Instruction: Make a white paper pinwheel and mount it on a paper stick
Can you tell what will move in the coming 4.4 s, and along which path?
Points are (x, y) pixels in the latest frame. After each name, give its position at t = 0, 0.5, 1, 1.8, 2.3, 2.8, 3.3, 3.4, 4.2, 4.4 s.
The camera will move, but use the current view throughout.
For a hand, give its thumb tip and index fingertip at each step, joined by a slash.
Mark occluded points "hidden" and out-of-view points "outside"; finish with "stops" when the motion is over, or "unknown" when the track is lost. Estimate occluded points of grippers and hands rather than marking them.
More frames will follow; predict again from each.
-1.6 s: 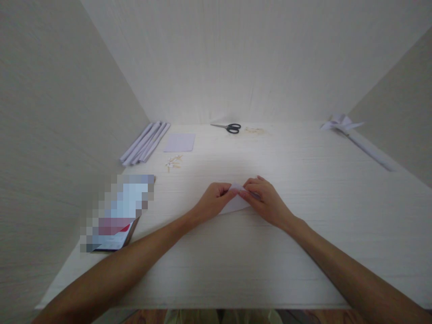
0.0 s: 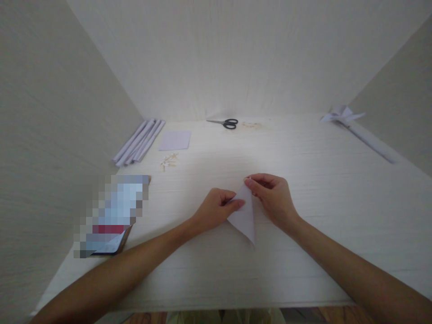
white folded paper triangle: (244, 212) (245, 213) (245, 214) (247, 210) (244, 210) (244, 235) (223, 202) (222, 199) (235, 181) (235, 181)
left hand: (245, 201)/(234, 213) (245, 202)/(235, 214) (245, 202)/(237, 215) (245, 203)/(229, 216) (243, 196)/(246, 199) (243, 191)/(254, 198) (215, 170)/(222, 176) (212, 169)/(219, 174) (206, 167)/(217, 168) (206, 167)/(217, 167)
right hand: (244, 180)/(244, 180) (246, 182)/(246, 183) (247, 182)/(248, 184) (252, 176)/(256, 182) (248, 181)/(251, 186) (236, 196)/(236, 203) (233, 201)/(232, 202) (232, 201)/(233, 201) (254, 173)/(256, 163) (256, 173)/(257, 164)

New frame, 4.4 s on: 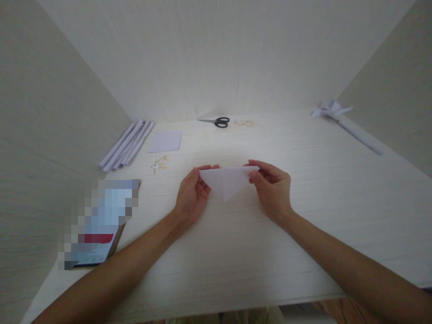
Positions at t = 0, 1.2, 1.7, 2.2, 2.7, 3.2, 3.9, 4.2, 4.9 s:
white folded paper triangle: (227, 180) (226, 181) (226, 181) (226, 180) (227, 180) (227, 179) (217, 181) (218, 180) (221, 180)
right hand: (247, 172)/(248, 162) (248, 172)/(253, 174) (248, 172)/(252, 174) (248, 171)/(251, 173) (252, 167)/(254, 174) (255, 163)/(253, 173) (239, 178)/(238, 167) (241, 173)/(236, 170) (252, 167)/(242, 166)

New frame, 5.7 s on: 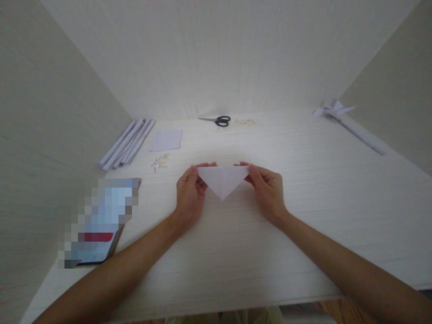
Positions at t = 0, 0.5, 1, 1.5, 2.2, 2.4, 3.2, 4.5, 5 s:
white folded paper triangle: (223, 179) (224, 179) (230, 178) (228, 177) (229, 178) (230, 178) (233, 180) stops
left hand: (195, 164)/(207, 166) (196, 165)/(208, 166) (196, 168)/(211, 165) (196, 165)/(208, 165) (197, 168)/(210, 164) (197, 171)/(212, 165) (200, 173)/(214, 167) (196, 181)/(209, 168) (199, 184)/(211, 169)
right hand: (250, 165)/(239, 166) (251, 165)/(241, 165) (255, 162)/(247, 162) (256, 164)/(245, 161) (253, 163)/(250, 161) (254, 164)/(259, 168) (257, 163)/(257, 164) (257, 163)/(260, 163) (257, 164)/(262, 162)

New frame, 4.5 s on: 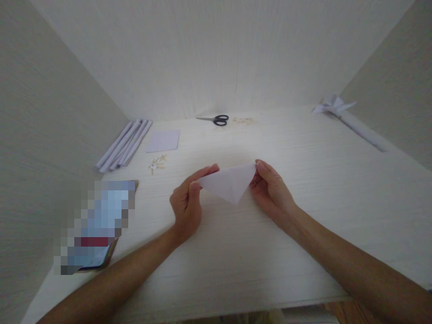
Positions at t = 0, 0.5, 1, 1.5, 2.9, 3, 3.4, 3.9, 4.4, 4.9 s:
left hand: (195, 182)/(208, 168) (198, 186)/(210, 169) (197, 184)/(210, 169) (196, 182)/(209, 169) (194, 177)/(210, 170) (193, 175)/(209, 170) (190, 169)/(205, 168) (192, 167)/(206, 168) stops
right hand: (257, 163)/(260, 162) (257, 163)/(262, 162) (258, 163)/(263, 162) (259, 163)/(264, 164) (259, 163)/(263, 166) (259, 163)/(262, 167) (253, 168)/(256, 163) (251, 167)/(252, 161) (253, 165)/(254, 164) (252, 162)/(251, 163)

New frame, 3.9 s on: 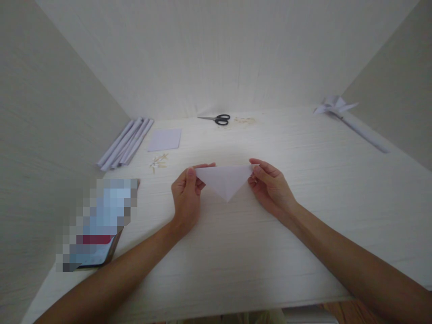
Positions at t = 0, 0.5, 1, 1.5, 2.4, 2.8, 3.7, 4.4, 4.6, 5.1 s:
white folded paper triangle: (225, 179) (226, 181) (227, 179) (225, 182) (230, 183) (230, 182) (230, 181) (230, 182) (230, 182) (232, 190)
left hand: (193, 167)/(207, 167) (194, 167)/(208, 168) (194, 167)/(208, 169) (195, 166)/(209, 168) (201, 165)/(218, 168) (200, 164)/(218, 167) (205, 164)/(214, 176) (204, 163)/(215, 173) (204, 164)/(216, 172) (209, 169)/(221, 177)
right hand: (252, 167)/(253, 161) (254, 165)/(255, 164) (253, 162)/(252, 163) (252, 165)/(244, 167) (256, 160)/(240, 166) (258, 158)/(240, 167) (256, 160)/(243, 168) (254, 161)/(240, 168) (252, 161)/(241, 168) (249, 164)/(242, 173)

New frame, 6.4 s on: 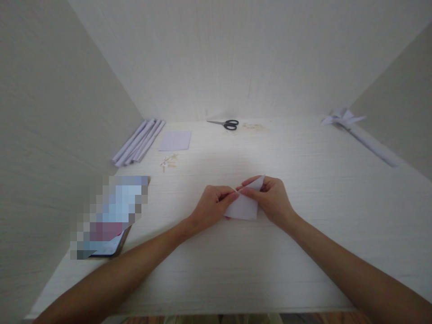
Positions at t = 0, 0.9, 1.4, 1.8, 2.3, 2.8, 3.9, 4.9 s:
white folded paper triangle: (245, 202) (247, 201) (247, 206) (242, 215) (288, 174) (256, 204) (257, 180) (217, 190)
left hand: (239, 194)/(240, 204) (238, 192)/(236, 203) (243, 198)/(239, 209) (242, 196)/(237, 209) (239, 201)/(234, 213) (236, 187)/(237, 197) (227, 176)/(227, 173) (214, 171)/(211, 184)
right hand: (241, 189)/(243, 185) (270, 164)/(274, 158) (250, 178)/(260, 192) (246, 180)/(261, 195) (294, 153)/(304, 171) (259, 171)/(271, 186) (275, 160)/(275, 170) (240, 198)/(246, 207)

